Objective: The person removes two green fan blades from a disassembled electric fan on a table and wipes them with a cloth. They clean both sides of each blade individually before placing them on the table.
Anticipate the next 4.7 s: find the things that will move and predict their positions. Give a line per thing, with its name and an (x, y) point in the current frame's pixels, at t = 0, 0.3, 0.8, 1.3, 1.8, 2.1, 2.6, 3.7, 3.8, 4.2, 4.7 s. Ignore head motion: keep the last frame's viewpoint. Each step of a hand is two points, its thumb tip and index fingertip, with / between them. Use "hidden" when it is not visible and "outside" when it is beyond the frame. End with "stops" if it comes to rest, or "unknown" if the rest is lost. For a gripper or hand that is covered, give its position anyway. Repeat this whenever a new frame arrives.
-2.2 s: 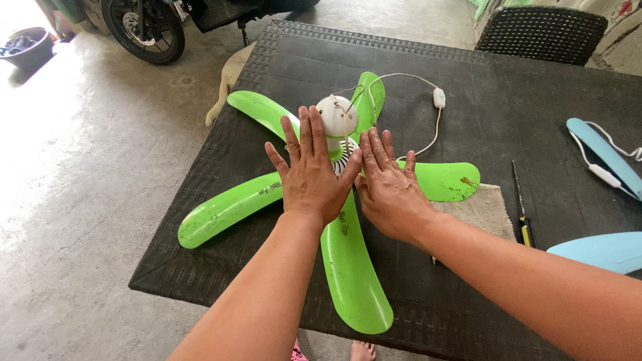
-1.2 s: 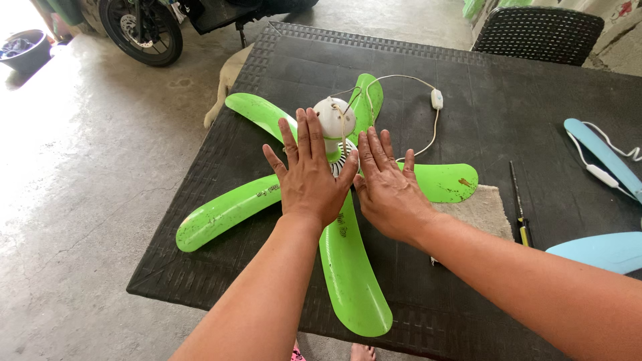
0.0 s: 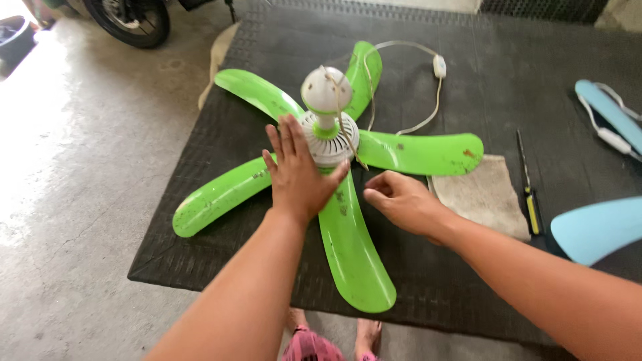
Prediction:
green fan blade: (349, 243) (352, 250) (339, 238) (349, 241) (343, 241) (353, 284) (352, 294) (355, 279) (354, 278) (348, 272) (343, 287)
beige cloth: (481, 198) (481, 198) (481, 198) (481, 198) (481, 198) (481, 198) (481, 198) (481, 198) (481, 198) (489, 221) (435, 253)
left hand: (348, 166)/(286, 116) (356, 162)/(291, 109) (370, 146)/(311, 107) (364, 140)/(315, 108) (370, 145)/(323, 114) (370, 145)/(322, 110) (359, 142)/(317, 109) (354, 239)/(358, 237) (354, 239)/(358, 237) (347, 232)/(350, 229) (357, 227)/(360, 231)
right hand: (364, 191)/(366, 186) (339, 187)/(340, 187) (329, 173)/(330, 175) (335, 178)/(333, 176) (332, 173)/(330, 174) (324, 216)/(331, 227) (340, 214)/(339, 223) (450, 217)/(470, 214) (455, 207)/(492, 180) (505, 206)/(522, 196) (453, 230)/(445, 222)

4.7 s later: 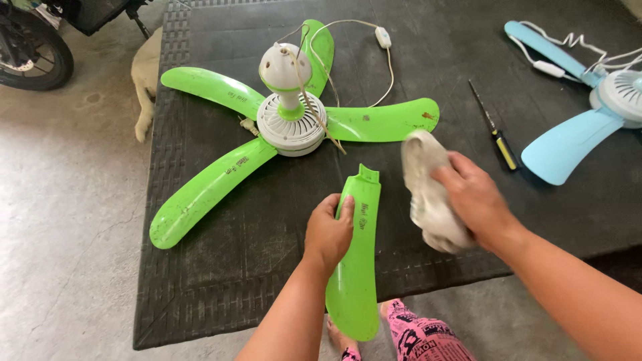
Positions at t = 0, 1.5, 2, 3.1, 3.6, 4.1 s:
green fan blade: (356, 253) (350, 268) (347, 266) (343, 247) (358, 240) (353, 219)
beige cloth: (433, 193) (377, 182) (375, 179) (356, 173) (362, 162) (402, 157)
left hand: (351, 196)/(353, 200) (350, 190)/(356, 199) (345, 188)/(350, 193) (332, 180)/(340, 176) (346, 180)/(352, 174) (335, 169)/(347, 170)
right hand: (438, 172)/(429, 169) (374, 161)/(364, 161) (375, 154)/(365, 160) (359, 144)/(354, 141) (359, 132)/(354, 134) (422, 115)/(391, 129)

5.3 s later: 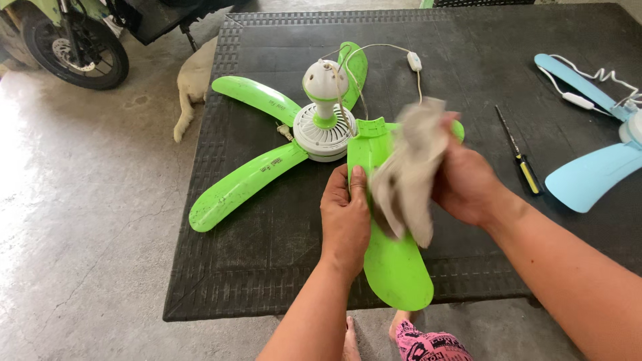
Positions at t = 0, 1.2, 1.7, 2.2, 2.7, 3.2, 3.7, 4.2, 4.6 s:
green fan blade: (381, 217) (433, 218) (401, 207) (395, 193) (394, 192) (393, 191) (393, 193) (393, 191) (388, 198)
beige cloth: (409, 172) (393, 182) (418, 155) (377, 228) (379, 238) (382, 231) (380, 228) (376, 231) (397, 223)
left hand: (359, 171)/(373, 168) (364, 174)/(371, 196) (348, 192)/(350, 212) (345, 192)/(359, 207) (346, 190)/(349, 204) (348, 188)/(348, 199) (350, 187)/(345, 194) (348, 186)/(343, 193) (346, 187)/(347, 198)
right hand: (436, 125)/(400, 139) (370, 161)/(377, 153) (407, 137)/(437, 104) (368, 214)/(364, 195) (369, 209)/(366, 196) (375, 199)/(373, 192) (371, 195)/(371, 185) (368, 200)/(365, 187) (391, 191)/(393, 186)

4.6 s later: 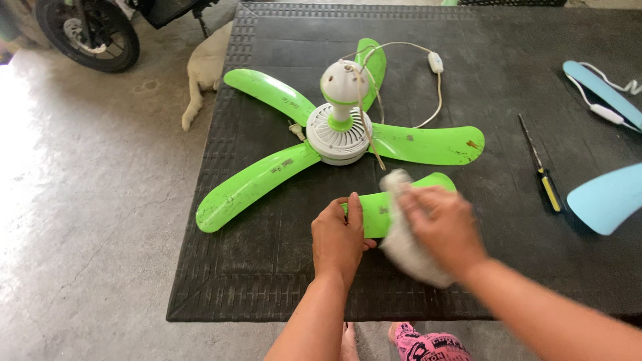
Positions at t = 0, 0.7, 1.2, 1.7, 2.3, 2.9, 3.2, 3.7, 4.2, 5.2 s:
green fan blade: (401, 208) (399, 208) (396, 210) (394, 211) (391, 218) (383, 222) stops
beige cloth: (408, 235) (399, 258) (409, 257) (405, 246) (443, 219) (442, 232) (402, 270) (435, 259) (452, 247) (442, 224)
left hand: (357, 194)/(358, 205) (348, 198)/(353, 211) (344, 197)/(349, 209) (345, 199)/(348, 211) (338, 208)/(343, 220) (328, 211)/(331, 220) (327, 212)/(327, 221) (329, 213)/(330, 225) stops
right hand: (405, 200)/(407, 195) (395, 235)/(391, 214) (407, 232)/(403, 218) (403, 214)/(401, 211) (438, 187)/(432, 179) (435, 192)/(436, 192) (399, 237)/(393, 224) (434, 223)/(434, 217) (445, 209)/(447, 206) (427, 193)/(428, 197)

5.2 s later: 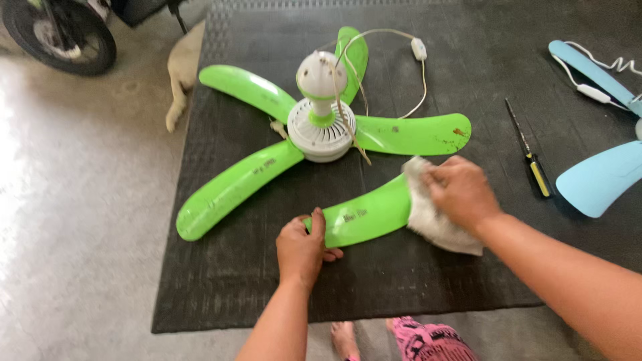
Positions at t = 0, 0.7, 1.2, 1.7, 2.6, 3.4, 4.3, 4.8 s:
green fan blade: (374, 213) (373, 209) (377, 212) (383, 210) (381, 204) stops
beige cloth: (435, 212) (380, 241) (413, 246) (377, 259) (376, 251) (379, 239) (373, 241) (372, 241)
left hand: (320, 209)/(324, 221) (315, 205)/(325, 219) (318, 207)/(327, 221) (339, 210)/(326, 222) stops
right hand: (417, 181)/(420, 186) (371, 206)/(372, 210) (392, 212)/(388, 195) (354, 230)/(350, 221) (357, 220)/(358, 219) (354, 203)/(357, 202) stops

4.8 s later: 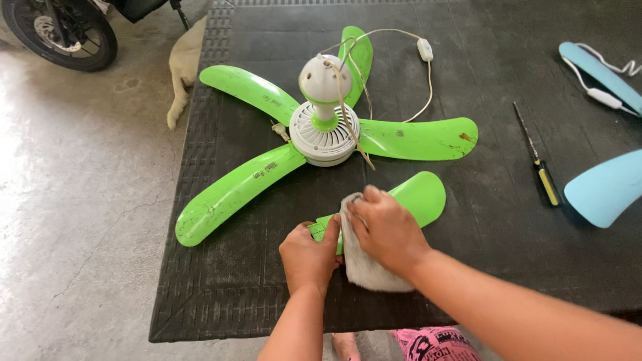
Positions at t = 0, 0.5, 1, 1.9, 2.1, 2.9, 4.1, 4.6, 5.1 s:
beige cloth: (368, 251) (387, 257) (419, 235) (424, 250) (430, 240) (399, 247) (433, 221) (405, 236) (423, 256)
left hand: (337, 215)/(322, 227) (335, 215)/(322, 227) (350, 235)/(333, 230) (350, 238)/(333, 234) stops
right hand: (350, 215)/(352, 211) (373, 225)/(370, 208) (403, 196)/(404, 186) (407, 212)/(403, 201) (418, 202)/(416, 195) (386, 205)/(384, 201) (420, 189)/(412, 172) (398, 203)/(396, 203) (418, 214)/(415, 207)

